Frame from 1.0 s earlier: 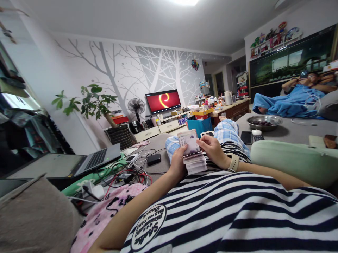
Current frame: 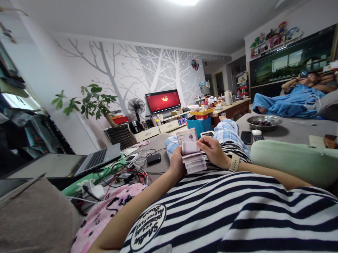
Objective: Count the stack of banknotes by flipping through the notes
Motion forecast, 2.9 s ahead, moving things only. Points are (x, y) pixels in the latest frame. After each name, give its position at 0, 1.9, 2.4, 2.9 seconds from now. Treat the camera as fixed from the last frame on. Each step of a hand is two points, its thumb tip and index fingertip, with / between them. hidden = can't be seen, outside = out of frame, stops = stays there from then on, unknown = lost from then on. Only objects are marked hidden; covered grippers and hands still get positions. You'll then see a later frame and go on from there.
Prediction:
left hand: (186, 144)/(187, 145) (187, 147)/(196, 149) unknown

